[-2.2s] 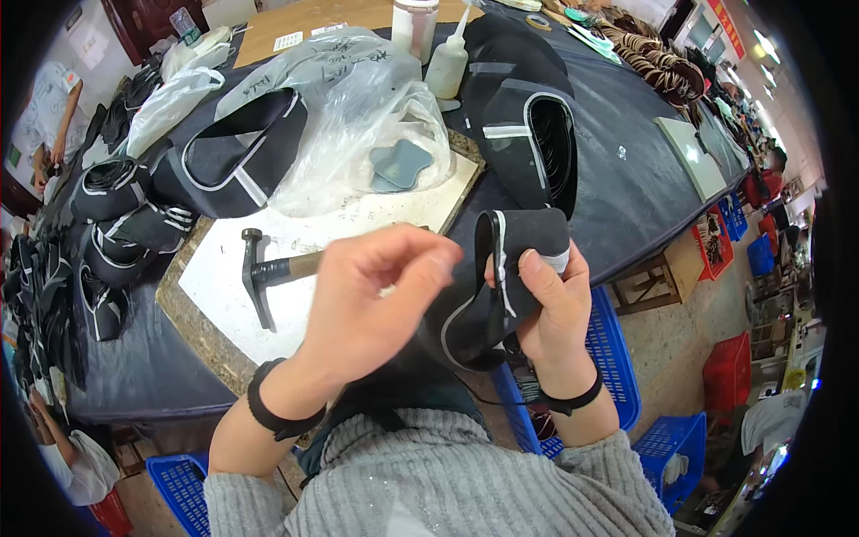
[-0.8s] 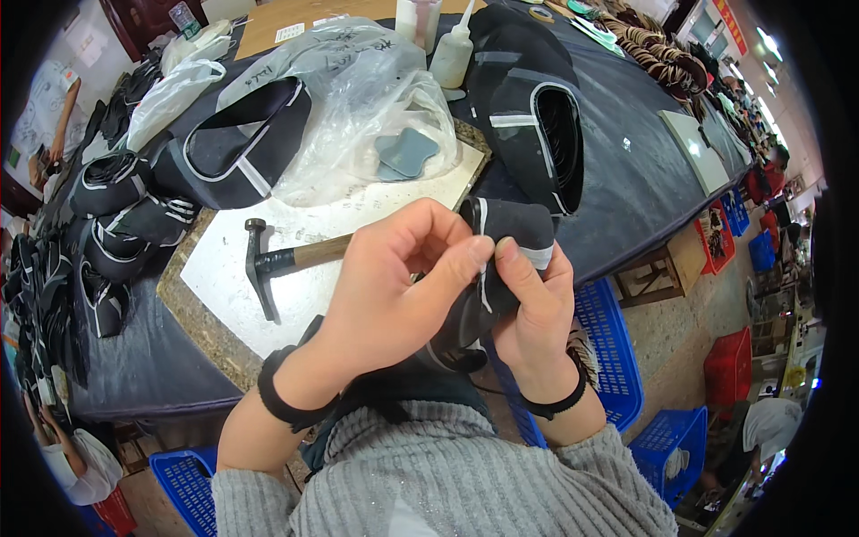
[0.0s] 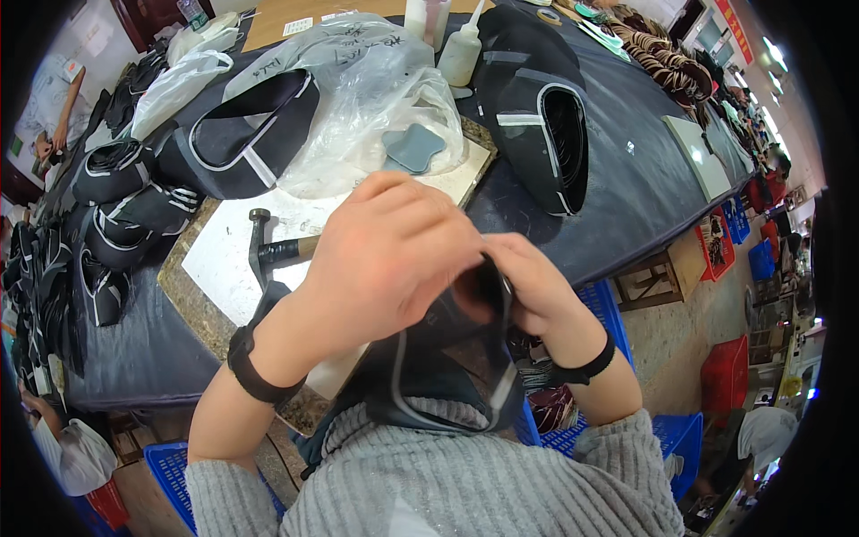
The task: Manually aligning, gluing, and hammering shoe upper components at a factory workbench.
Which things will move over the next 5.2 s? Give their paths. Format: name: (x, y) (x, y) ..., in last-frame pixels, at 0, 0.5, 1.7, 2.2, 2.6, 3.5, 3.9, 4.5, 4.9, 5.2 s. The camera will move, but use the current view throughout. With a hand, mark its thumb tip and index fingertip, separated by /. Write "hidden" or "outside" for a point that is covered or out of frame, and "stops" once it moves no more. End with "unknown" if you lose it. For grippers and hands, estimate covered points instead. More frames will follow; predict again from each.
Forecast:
black shoe upper with grey trim: (450, 342) (453, 334) (648, 106) (558, 165) (550, 134) (541, 125) stops
black shoe upper with grey trim: (244, 141) (244, 141) (244, 141) (244, 141) (244, 141) (244, 141) (260, 149) (243, 192) (334, 66) (317, 73)
left hand: (455, 256)/(462, 242) (425, 271)/(452, 251) (555, 127)/(581, 159) (539, 121)/(540, 125) (529, 86)/(498, 50) (344, 56)/(324, 40) (246, 129)/(270, 92) (179, 206)/(180, 175) (237, 187)/(234, 159) (114, 278)/(101, 270)
right hand: (479, 238)/(455, 244) (480, 262)/(465, 260) (693, 119)/(683, 123) (615, 241)/(621, 235) (566, 139)/(558, 145) (654, 115)/(655, 107) (439, 149)/(420, 121) (266, 176)/(245, 156) (388, 112)/(384, 101) (416, 119)/(392, 74)

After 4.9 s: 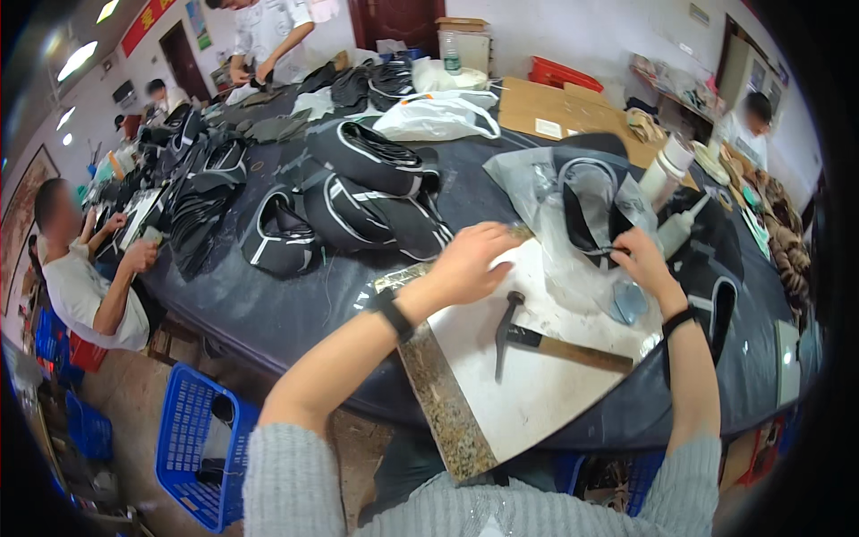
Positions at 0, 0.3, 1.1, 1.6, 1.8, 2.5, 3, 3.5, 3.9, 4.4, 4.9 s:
black shoe upper with grey trim: (592, 199) (575, 195) (575, 195) (575, 195) (575, 195) (575, 195) (575, 195) (575, 195) (575, 195) hidden hidden
black shoe upper with grey trim: (281, 239) (281, 239) (291, 185) (497, 332) (505, 340) (514, 345) (360, 481) (475, 479) (473, 471) stops
left hand: (504, 261)/(515, 239) (313, 243)/(303, 227) (256, 176)/(257, 186) (449, 373)/(446, 362) (456, 385)/(456, 383) (463, 388)/(457, 375) (349, 499)/(345, 486) (463, 477)/(461, 457) (451, 463)/(457, 449) (442, 475)/(464, 456) (440, 478)/(465, 458)
right hand: (615, 260)/(617, 249) (644, 283)/(647, 244) (539, 323)/(525, 303) (495, 367)/(480, 356) (496, 389)/(482, 382) (488, 388)/(469, 375) (350, 532)/(336, 473) (492, 468)/(497, 454) (487, 460)/(484, 449) (496, 469)/(489, 459) (506, 467)/(491, 461)

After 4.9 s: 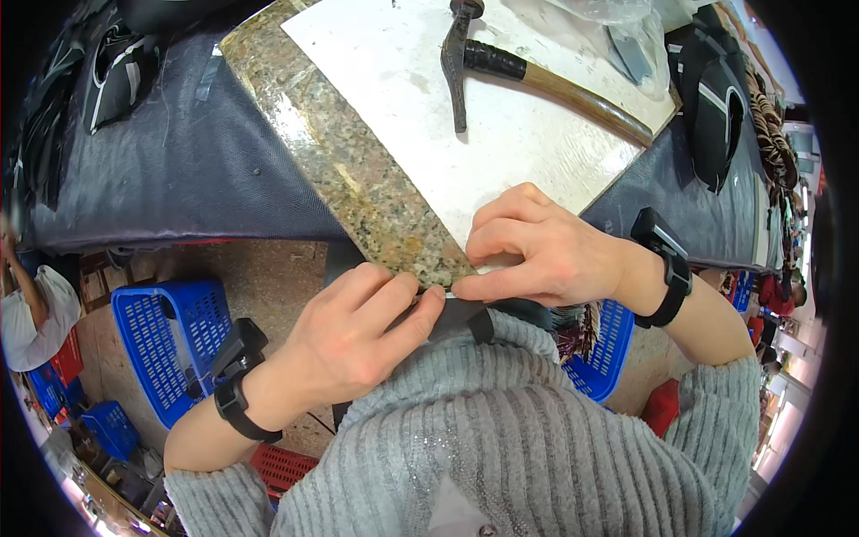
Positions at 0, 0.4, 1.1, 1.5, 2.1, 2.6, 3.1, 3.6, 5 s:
black shoe upper with grey trim: (456, 313) (464, 304) (457, 315) (452, 315) (450, 316) (438, 323) (439, 330) (444, 333) (472, 331)
wooden-handled hammer: (497, 62) (497, 62) (532, 305) (530, 301) (526, 309) (514, 318) (517, 317) (506, 307) (536, 318)
left hand: (404, 331)/(434, 292) (404, 333)/(435, 290) (407, 329)/(433, 290) (414, 315)/(430, 284) (415, 316)/(420, 297) (410, 317)/(400, 291) (402, 319)/(403, 304) (390, 329)/(412, 301) (444, 311)/(451, 300)
right hand: (501, 294)/(477, 290) (526, 159)/(514, 121) (557, 316)/(555, 286) (555, 314)/(550, 286) (545, 320)/(541, 290) (523, 332)/(536, 301) (526, 330)/(539, 298) (521, 324)/(531, 297) (554, 318)/(559, 300)

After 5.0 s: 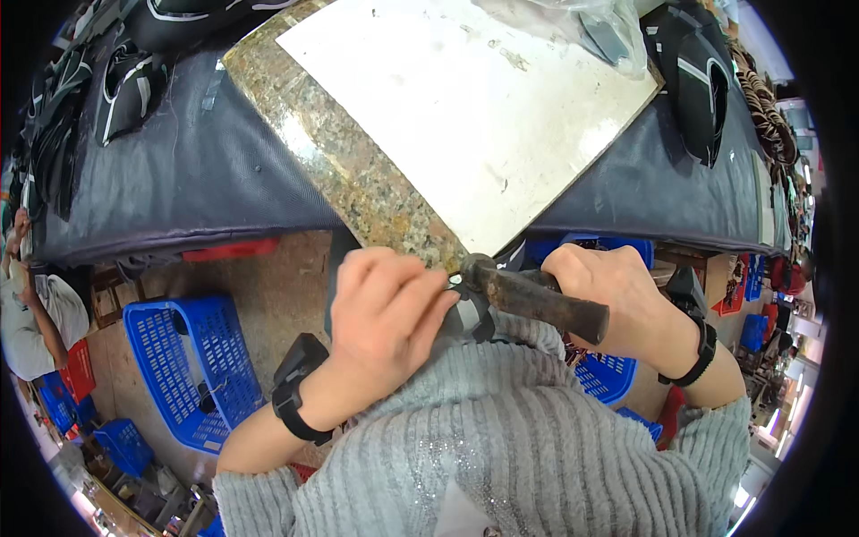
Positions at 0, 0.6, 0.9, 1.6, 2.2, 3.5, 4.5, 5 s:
black shoe upper with grey trim: (467, 311) (473, 299) (471, 308) (467, 308) (455, 315) (446, 319) (476, 327) (462, 320)
wooden-handled hammer: (532, 295) (553, 260) (542, 275) (533, 279) (525, 296) (522, 300) (518, 297) (515, 293)
left hand: (440, 295)/(443, 279) (435, 317)/(449, 285) (437, 315)/(449, 287) (428, 321)/(442, 290) (432, 310)/(427, 299) (409, 319)/(412, 294) (422, 303)/(421, 301) (424, 301)/(422, 294)
right hand: (552, 298)/(554, 276) (553, 290)/(546, 264) (552, 292)/(553, 266) (550, 287)/(556, 262) (535, 305)/(547, 272) (528, 311)/(548, 275) (528, 301)/(543, 271) (521, 300)/(545, 266)

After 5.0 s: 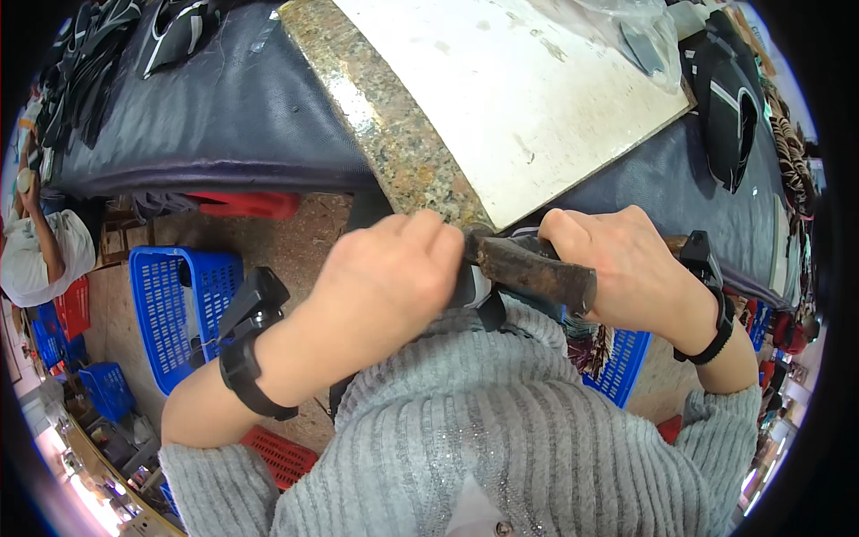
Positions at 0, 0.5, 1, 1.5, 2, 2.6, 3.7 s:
black shoe upper with grey trim: (471, 287) (480, 286) (464, 283) (470, 287) (438, 293) (473, 292) (465, 284)
wooden-handled hammer: (529, 267) (531, 263) (542, 260) (544, 269) (538, 276) (529, 275) (533, 238)
left hand: (436, 262)/(436, 252) (428, 280)/(426, 267) (417, 296)/(440, 261) (428, 297)/(445, 262) (425, 276)/(413, 255) (420, 288)/(421, 278) (421, 262)/(418, 256)
right hand: (533, 276)/(562, 245) (539, 276)/(562, 243) (564, 266)/(568, 238) (552, 290)/(560, 245) (554, 286)/(554, 252) (536, 287)/(553, 253) (541, 264)/(551, 241)

